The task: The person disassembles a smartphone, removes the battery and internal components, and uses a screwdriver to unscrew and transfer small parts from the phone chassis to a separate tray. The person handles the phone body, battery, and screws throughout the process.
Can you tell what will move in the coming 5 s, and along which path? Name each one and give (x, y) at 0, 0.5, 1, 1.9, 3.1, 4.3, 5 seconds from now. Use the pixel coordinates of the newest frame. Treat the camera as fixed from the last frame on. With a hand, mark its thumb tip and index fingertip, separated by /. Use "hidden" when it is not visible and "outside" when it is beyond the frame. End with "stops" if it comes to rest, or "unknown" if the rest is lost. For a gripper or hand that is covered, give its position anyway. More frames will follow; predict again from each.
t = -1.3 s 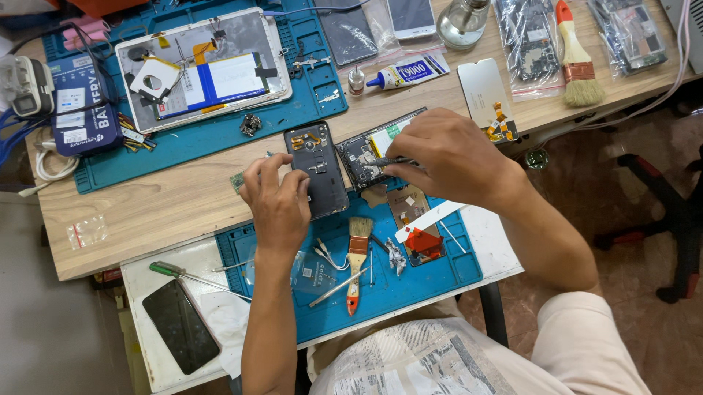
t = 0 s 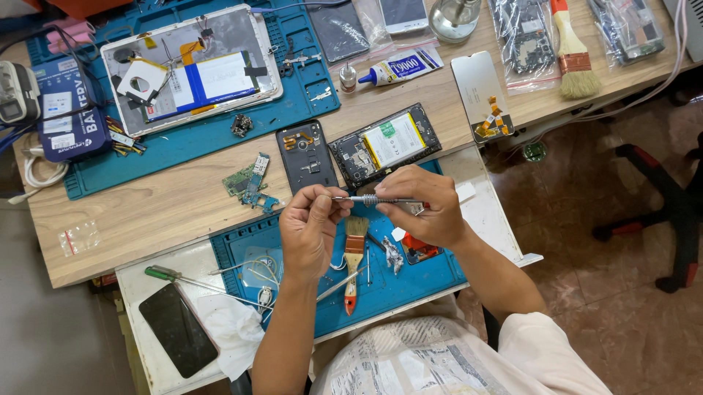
silver precision screwdriver: (379, 200) (376, 200) (390, 185) (376, 175) (383, 185) (384, 175) (377, 175)
left hand: (325, 196)/(330, 195) (326, 198)/(331, 196) (278, 204)/(323, 180) (331, 202)/(349, 174) (333, 194)/(339, 189) (302, 196)/(335, 181) (392, 231)/(382, 211)
right hand: (378, 204)/(374, 196) (379, 204)/(374, 198) (393, 189)/(394, 179) (373, 179)/(372, 173) (383, 192)/(377, 183) (387, 178)/(379, 171) (371, 178)/(370, 172)

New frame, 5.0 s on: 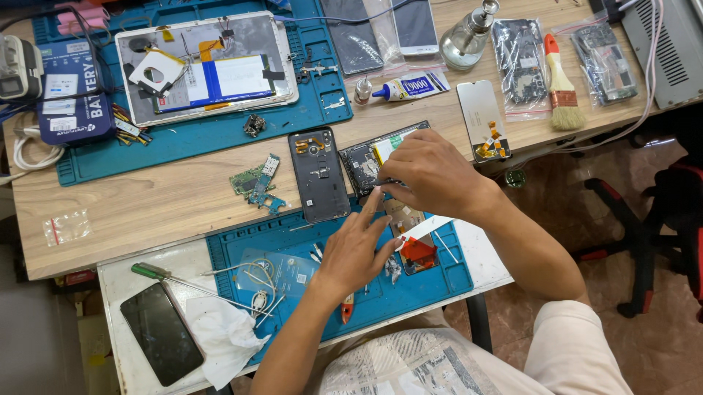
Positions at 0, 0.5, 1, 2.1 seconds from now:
right hand: (383, 186)/(383, 180) (380, 187)/(380, 181) (369, 189)/(364, 174) (369, 183)/(373, 172)

